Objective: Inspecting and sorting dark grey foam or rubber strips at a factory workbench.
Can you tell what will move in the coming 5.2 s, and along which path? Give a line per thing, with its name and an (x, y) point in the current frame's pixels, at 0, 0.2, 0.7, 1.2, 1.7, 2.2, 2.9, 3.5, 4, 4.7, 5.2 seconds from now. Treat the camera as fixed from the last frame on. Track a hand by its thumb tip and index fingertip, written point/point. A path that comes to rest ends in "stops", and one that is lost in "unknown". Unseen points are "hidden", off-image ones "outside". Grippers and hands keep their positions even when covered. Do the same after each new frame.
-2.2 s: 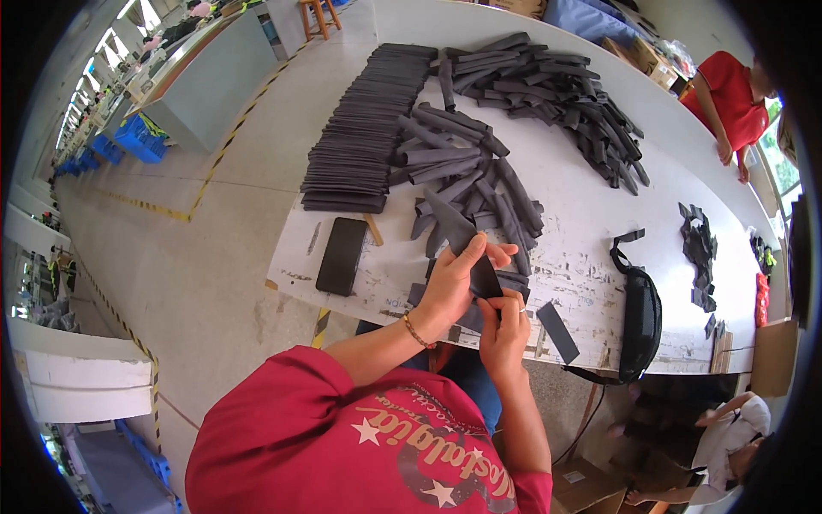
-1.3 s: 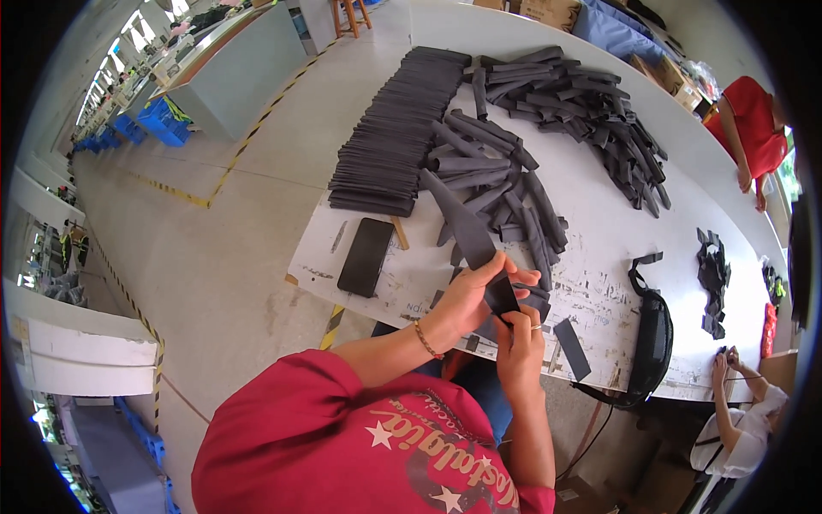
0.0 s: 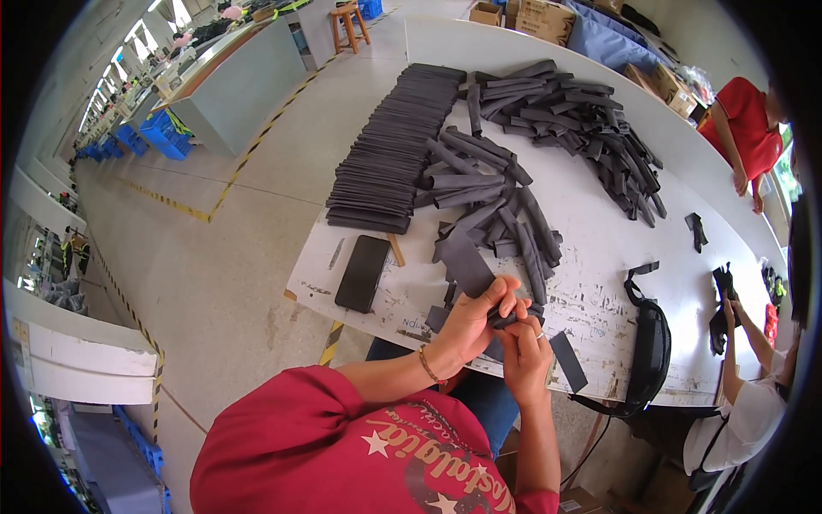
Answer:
dark grey fabric sleeve: (473, 272) (472, 269) (453, 250) (476, 281) (491, 310) (471, 348) (468, 336) (476, 344) (488, 342) stops
left hand: (496, 278)/(513, 286) (494, 274)/(514, 278) (461, 236)/(481, 233) (452, 245)/(472, 241) (447, 267)/(461, 260) (441, 323)/(442, 317) (438, 324)/(430, 301) (441, 327)/(433, 321) (488, 330)/(501, 307) (493, 318)/(499, 289) (529, 265)/(513, 268)
right hand: (502, 332)/(509, 331) (502, 330)/(509, 328) (540, 326)/(541, 321) (516, 318)/(520, 319) (528, 351)/(530, 341) (512, 361)/(513, 366) (509, 348)/(511, 354) (520, 359)/(527, 356) (502, 336)/(528, 315) (531, 333)/(549, 312) (560, 366)/(563, 358)

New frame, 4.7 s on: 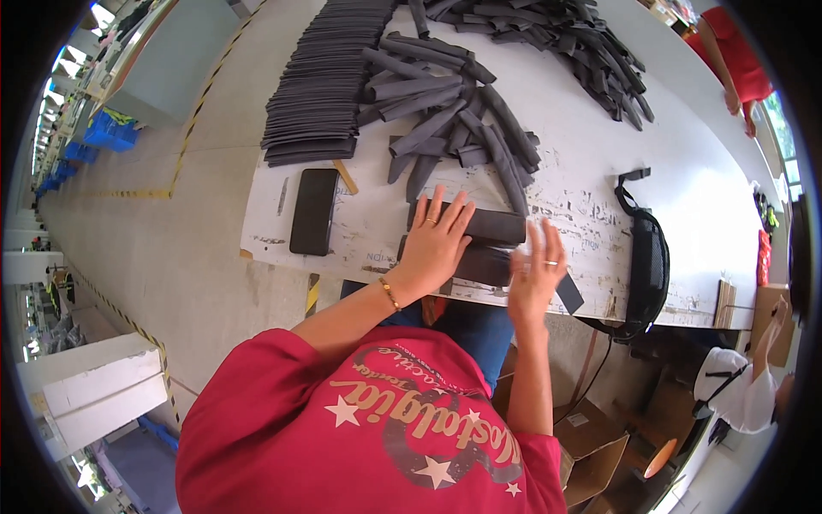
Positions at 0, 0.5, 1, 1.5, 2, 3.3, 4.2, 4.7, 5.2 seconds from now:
dark grey fabric sleeve: (506, 171) (504, 172) (504, 163) (503, 184) (502, 186) (500, 170) (480, 114) (488, 126) (488, 123)
flat black rectangular insert: (568, 292) (553, 272) (557, 262) (534, 268) (547, 272) (549, 261) (535, 202) (523, 209) (520, 203)
empty open cardboard box: hidden hidden (522, 396) (522, 396) (522, 396) (522, 396) (522, 396) (486, 405) (508, 464)
left hand: (470, 239)/(472, 205) (505, 173)/(488, 177) (504, 161)/(511, 162) (506, 194)/(516, 182) (510, 197)/(519, 180) (517, 178)/(520, 191) (494, 124)/(511, 141) (497, 138)/(506, 148) (497, 133)/(505, 143)
right hand: (517, 253)/(535, 227) (553, 285)/(555, 276) (539, 272)/(559, 266) (516, 274)/(534, 248) (529, 273)/(536, 252) (488, 244)/(511, 243) (647, 387)/(644, 380) (463, 364)/(468, 368) (490, 452)/(490, 455)

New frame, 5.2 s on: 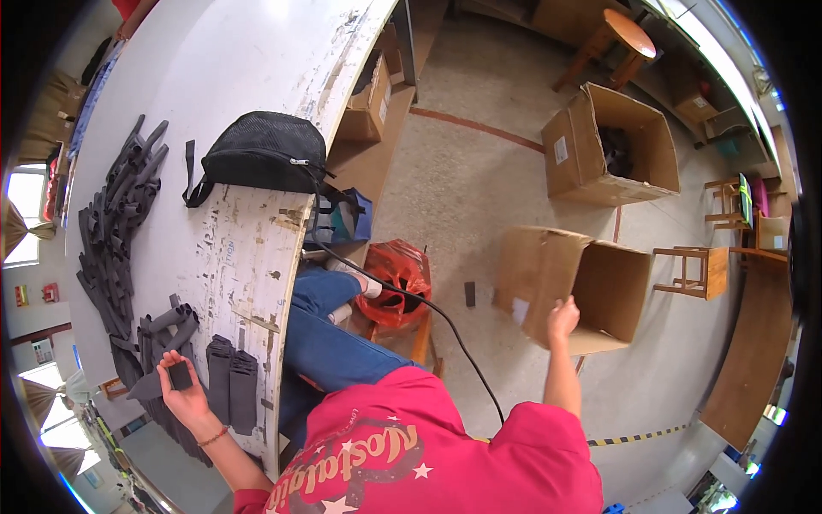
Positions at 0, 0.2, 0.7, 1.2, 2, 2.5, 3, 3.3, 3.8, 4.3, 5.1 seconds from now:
dark grey fabric sleeve: (150, 384) (152, 374) (160, 373) (173, 360) (176, 381) (184, 374) (193, 383) (194, 387) (195, 390) (198, 390) (205, 389)
flat black rectangular insert: (180, 375) (184, 368) (195, 371) (226, 361) (219, 384) (230, 380) hidden hidden hidden hidden hidden
empty open cardboard box: (573, 290) (624, 279) (626, 276) (626, 276) hidden hidden hidden hidden hidden hidden hidden
left hand: (158, 368)/(163, 360) (162, 359)/(168, 352) (173, 360)/(180, 353) (196, 343)/(211, 337) (161, 381)/(169, 367) (173, 371)/(184, 366) (183, 377)/(200, 374) (185, 382)/(202, 380) (188, 384)/(204, 376) (173, 393)/(178, 378) (184, 387)/(191, 375)
right hand: (559, 299)/(564, 299) (609, 285)/(620, 279) (557, 248)/(557, 245) (392, 249)/(390, 235) (247, 377)/(239, 376) (251, 370)/(245, 372) (242, 375)/(236, 375) (239, 378)/(234, 378) (234, 382)/(230, 381) stops

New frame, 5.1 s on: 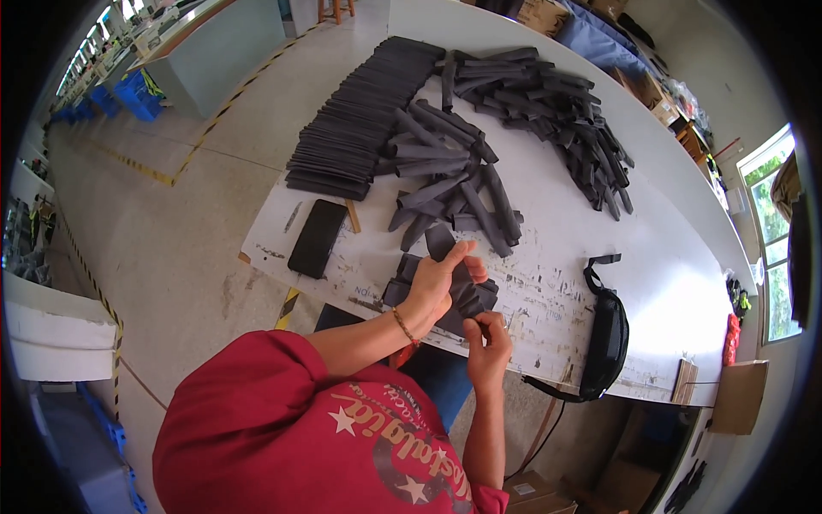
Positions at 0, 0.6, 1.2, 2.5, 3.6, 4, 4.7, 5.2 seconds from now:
dark grey fabric sleeve: (457, 270) (456, 276) (440, 314) hidden hidden hidden hidden hidden
small stack of flat grey strips: (439, 297) (439, 297) (439, 297) (433, 293) (417, 319) (434, 292) (442, 224) (408, 53)
left hand: (465, 241)/(472, 252) (448, 227)/(464, 224) (387, 258)/(400, 259) (419, 303)/(400, 258) (406, 340)/(432, 292) (417, 313)/(445, 264) (387, 278)/(378, 245) (367, 306)/(366, 291)
right hand: (464, 322)/(474, 322) (498, 308)/(493, 308) (492, 330)/(491, 330) (462, 286)/(473, 272) (419, 344)/(454, 300) (429, 314)/(460, 271) (453, 261)/(480, 213) (413, 63)/(431, 41)

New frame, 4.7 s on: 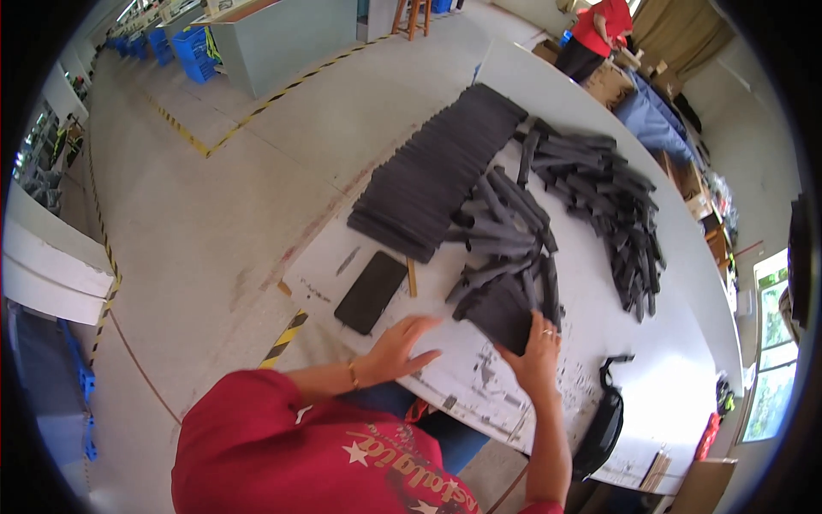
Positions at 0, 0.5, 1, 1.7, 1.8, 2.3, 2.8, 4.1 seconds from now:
small stack of flat grey strips: (501, 312) (498, 111) (503, 98) (503, 98) (503, 98) (503, 98) hidden hidden
small dark rectangular piece: hidden hidden hidden hidden hidden (398, 463) (398, 463) (466, 481)
left hand: (437, 353)/(438, 321) (403, 367)/(408, 353) (389, 377)/(392, 364) (402, 353)/(406, 350) (403, 352)/(406, 350) (444, 376)/(449, 374) (533, 441)/(550, 437) (484, 388)/(504, 378)
right hand: (500, 348)/(537, 310) (502, 123)/(524, 104) (495, 118)/(522, 88) (645, 481)/(646, 483) (607, 509)/(608, 511) outside (473, 505)/(471, 507) (452, 473)/(449, 476)

